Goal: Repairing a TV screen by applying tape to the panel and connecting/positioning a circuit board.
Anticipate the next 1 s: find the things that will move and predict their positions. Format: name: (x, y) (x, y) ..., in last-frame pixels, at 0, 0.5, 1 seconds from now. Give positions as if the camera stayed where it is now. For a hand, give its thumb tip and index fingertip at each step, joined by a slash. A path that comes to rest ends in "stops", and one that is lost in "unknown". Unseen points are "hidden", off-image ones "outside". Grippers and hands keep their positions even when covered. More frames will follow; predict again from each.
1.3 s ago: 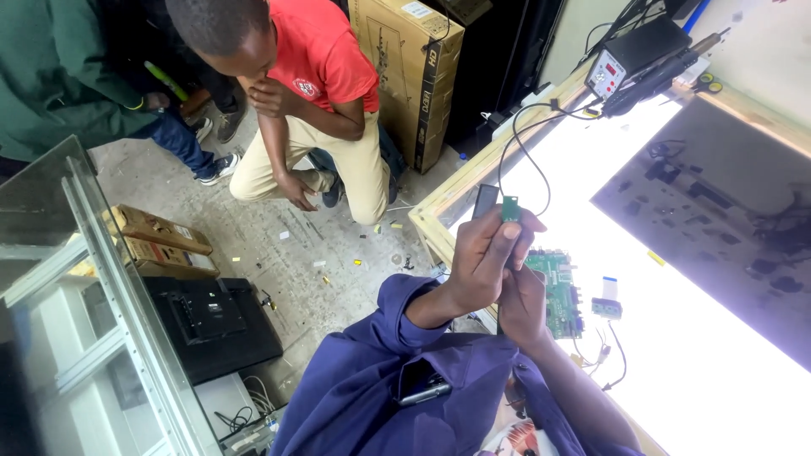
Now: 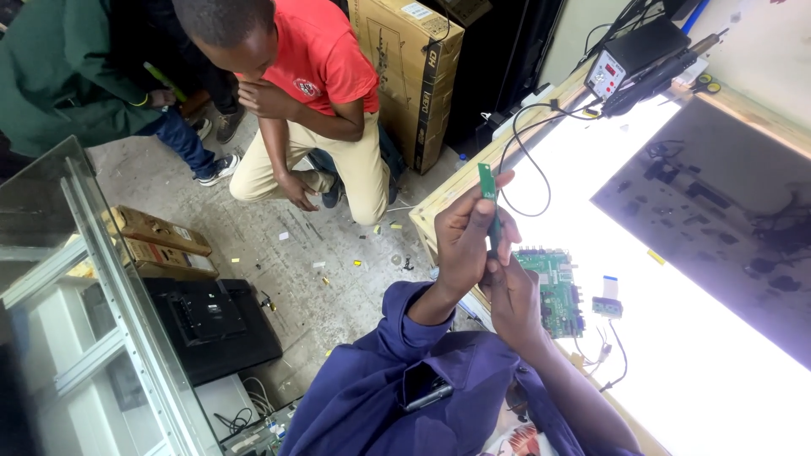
narrow green circuit board strip: (492, 213) (479, 213) (473, 214)
left hand: (485, 201)/(513, 179) (475, 195)/(498, 191) (467, 193)/(490, 199)

